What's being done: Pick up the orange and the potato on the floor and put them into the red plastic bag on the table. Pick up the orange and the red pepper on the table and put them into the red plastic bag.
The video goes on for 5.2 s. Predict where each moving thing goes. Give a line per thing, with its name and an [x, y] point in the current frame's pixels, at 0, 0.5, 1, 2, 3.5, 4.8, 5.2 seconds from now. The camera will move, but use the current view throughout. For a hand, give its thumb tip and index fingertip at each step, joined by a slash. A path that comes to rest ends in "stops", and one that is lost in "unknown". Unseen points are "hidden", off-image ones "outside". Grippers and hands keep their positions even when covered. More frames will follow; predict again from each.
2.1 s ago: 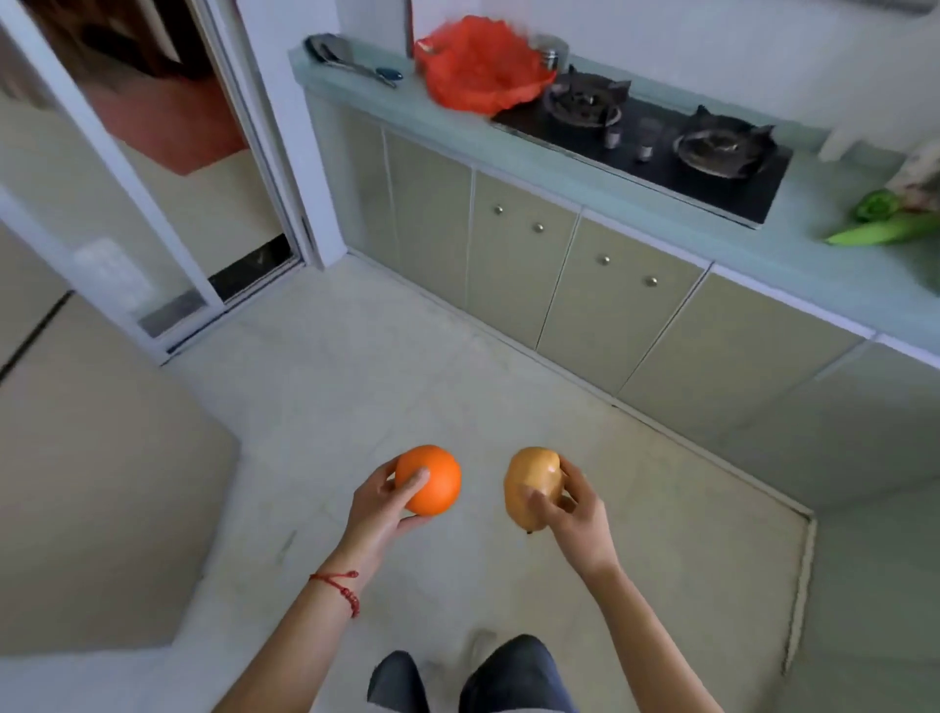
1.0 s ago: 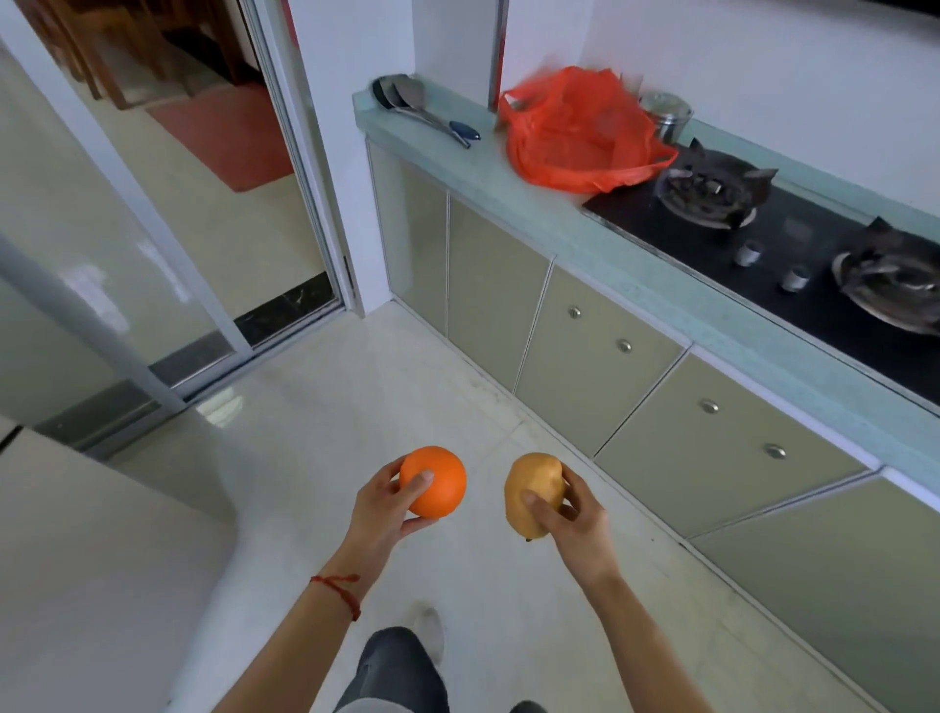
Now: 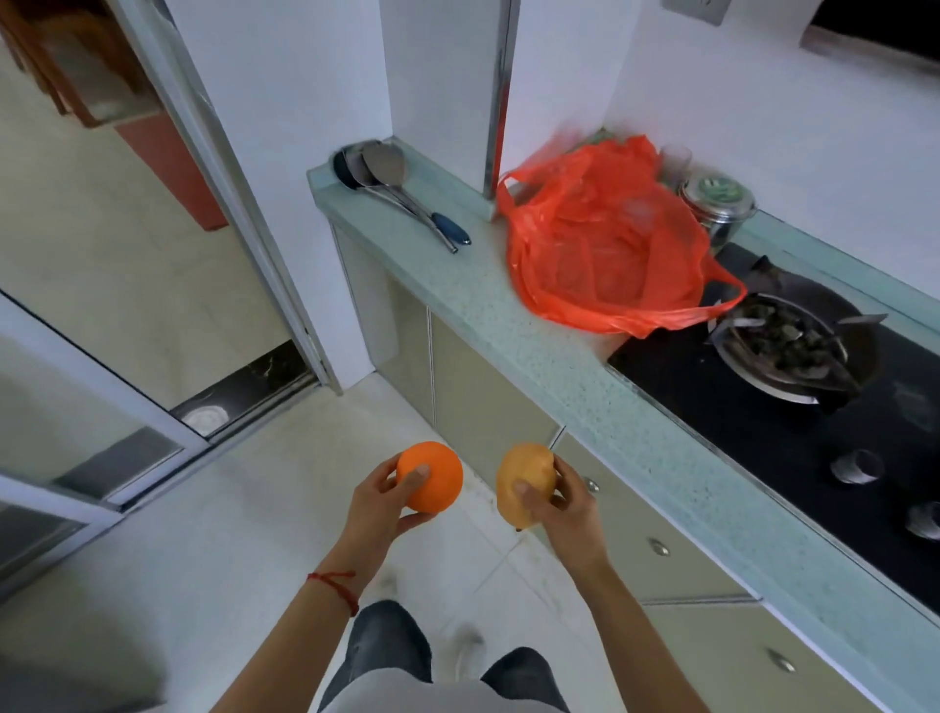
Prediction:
orange: [429, 476] [446, 345] [516, 293] [600, 217] [612, 201] hidden hidden
potato: [526, 485] [515, 376] [571, 330] [639, 239] [641, 221] hidden hidden
left hand: [425, 467]/[412, 452] [446, 334]/[442, 329] [517, 284]/[516, 281] [607, 207]/[596, 215] [609, 218]/[609, 202] [656, 548]/[720, 554] outside
right hand: [514, 481]/[537, 449] [507, 371]/[541, 363] [567, 327]/[600, 328] [636, 233]/[664, 245] [641, 236]/[671, 241] [617, 658]/outside outside

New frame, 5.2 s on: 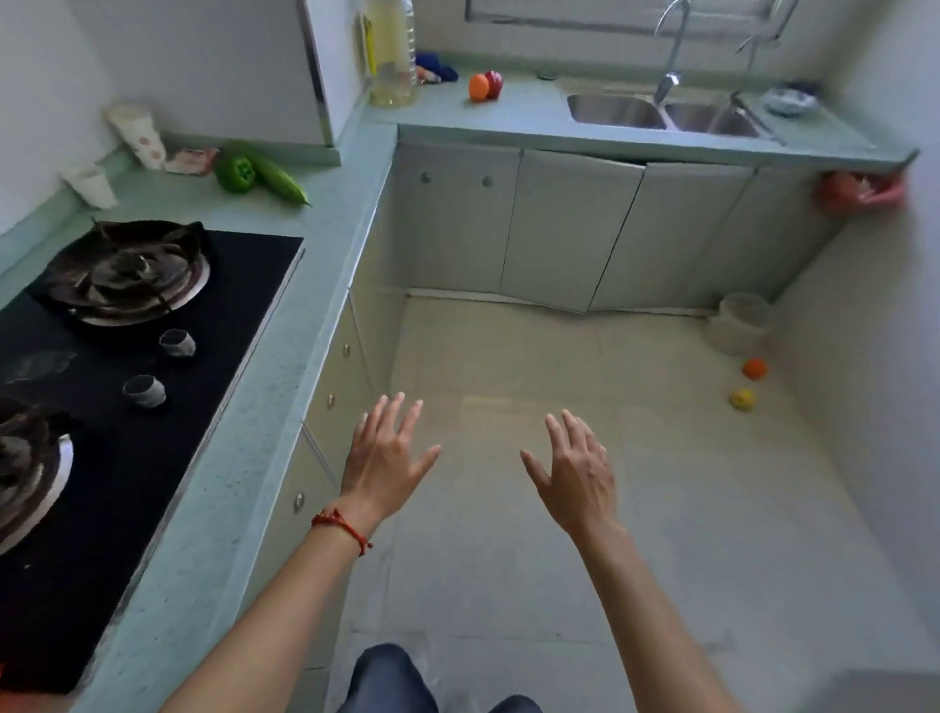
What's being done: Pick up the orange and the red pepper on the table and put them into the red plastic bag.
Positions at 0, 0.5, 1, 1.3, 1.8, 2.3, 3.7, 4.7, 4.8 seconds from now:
orange: [479, 87] [479, 87] [479, 87] [479, 87] [479, 87] [479, 87] [479, 87] [461, 83] [459, 84]
left hand: [442, 440]/[413, 399] [429, 363]/[408, 329] [469, 272]/[454, 246] [492, 220]/[474, 202] [484, 153]/[468, 151] [482, 113]/[472, 101] [486, 83]/[467, 85] [465, 80]/[456, 83] [463, 79]/[453, 85]
right hand: [527, 453]/[551, 430] [504, 383]/[528, 366] [530, 282]/[548, 269] [544, 226]/[560, 222] [525, 168]/[538, 157] [518, 122]/[529, 116] [500, 74]/[508, 77] [486, 73]/[496, 78] [485, 72]/[494, 80]

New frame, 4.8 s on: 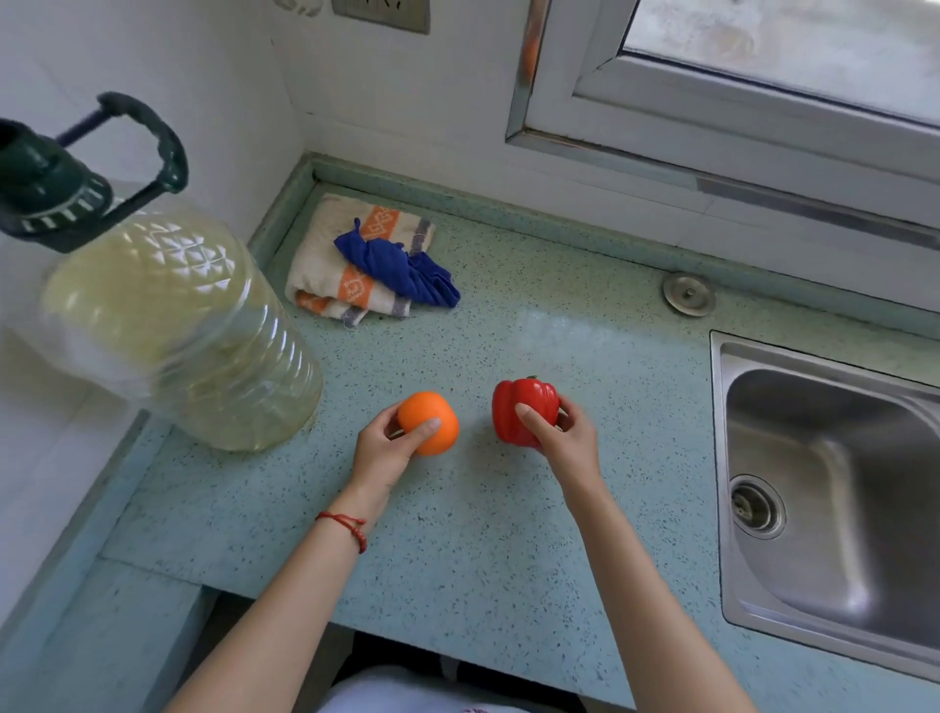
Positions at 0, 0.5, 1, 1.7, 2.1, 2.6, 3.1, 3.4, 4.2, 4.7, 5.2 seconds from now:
orange: [427, 423] [369, 523] outside outside outside outside hidden hidden hidden hidden hidden
red bell pepper: [524, 412] [468, 459] [299, 593] outside outside outside hidden hidden hidden hidden hidden
left hand: [438, 422]/[416, 399] [386, 518]/[347, 497] outside outside outside unknown
right hand: [511, 406]/[539, 390] [461, 464]/[472, 428] [281, 622]/[288, 556] outside outside unknown

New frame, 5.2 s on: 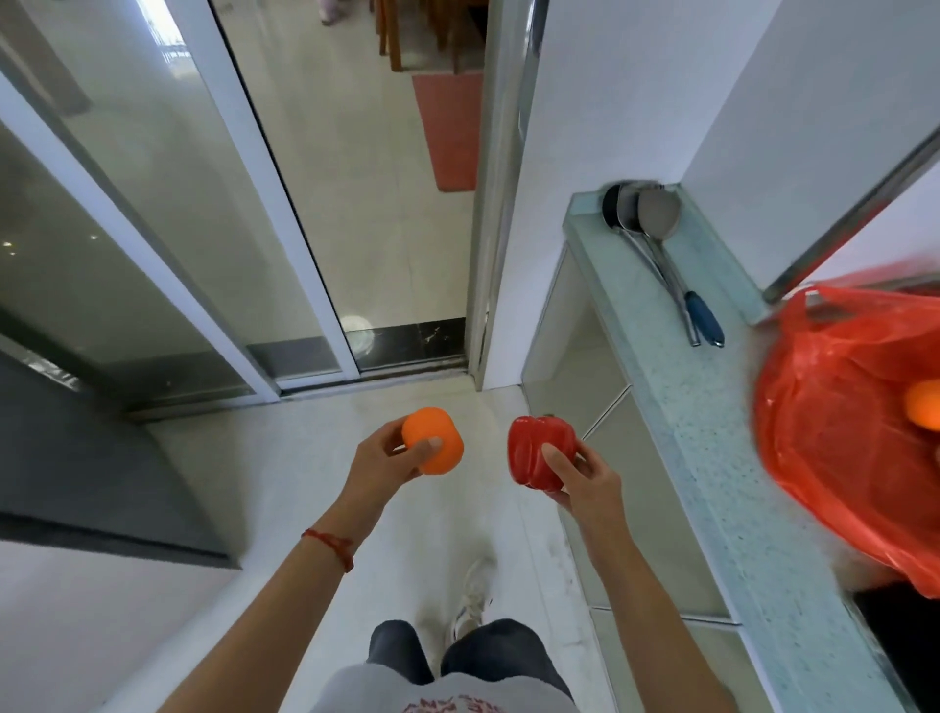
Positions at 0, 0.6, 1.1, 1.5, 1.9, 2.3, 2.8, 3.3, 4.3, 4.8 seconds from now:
orange: [433, 441] [554, 352] [664, 363] [733, 393] [838, 403] [899, 409] [903, 414] stops
red bell pepper: [542, 453] [635, 393] [726, 448] [786, 488] [921, 487] outside outside outside [938, 472] [938, 472]
left hand: [434, 437]/[420, 413] [562, 346]/[548, 327] [681, 354]/[670, 355] [750, 394]/[746, 385] [864, 410]/[851, 395] [931, 416]/[909, 402] outside/[903, 407] outside/[909, 406] [903, 470]/[913, 460] [904, 624]/[934, 628]
right hand: [541, 450]/[555, 431] [636, 389]/[656, 382] [733, 442]/[753, 465] [795, 485]/[808, 508] [929, 485]/outside outside outside outside [916, 554]/outside outside

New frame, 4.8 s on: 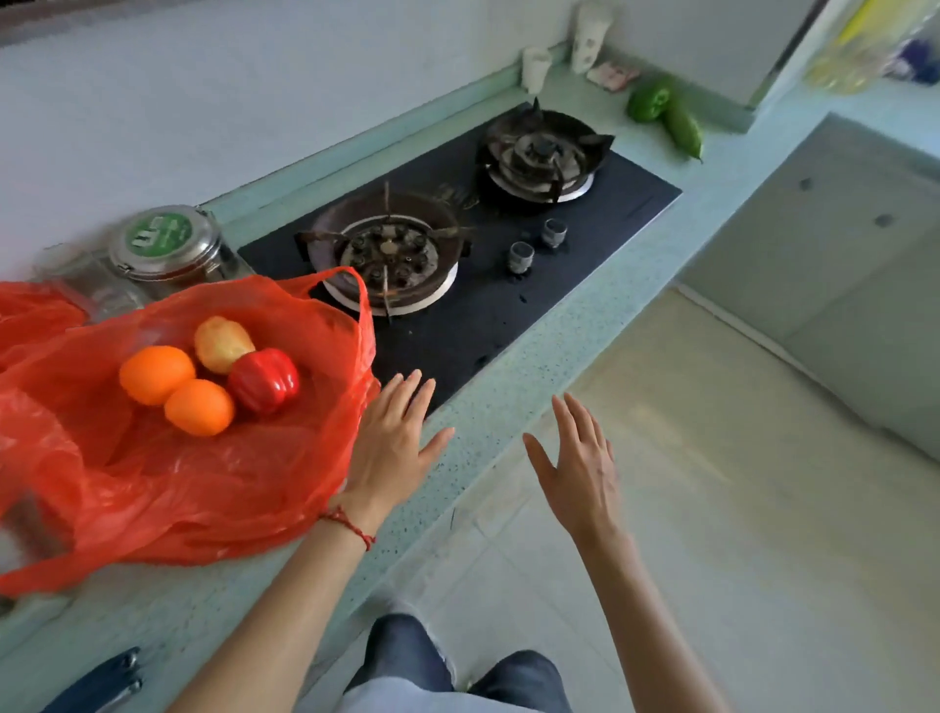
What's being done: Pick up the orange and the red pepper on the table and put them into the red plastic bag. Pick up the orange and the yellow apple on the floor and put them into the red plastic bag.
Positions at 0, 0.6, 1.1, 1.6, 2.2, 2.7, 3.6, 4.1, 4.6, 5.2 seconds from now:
left hand: [449, 427]/[427, 395] [740, 558]/[700, 501] outside/[898, 625] outside outside outside outside outside outside outside
right hand: [527, 431]/[555, 402] [820, 639]/[848, 625] outside outside outside outside outside outside outside outside

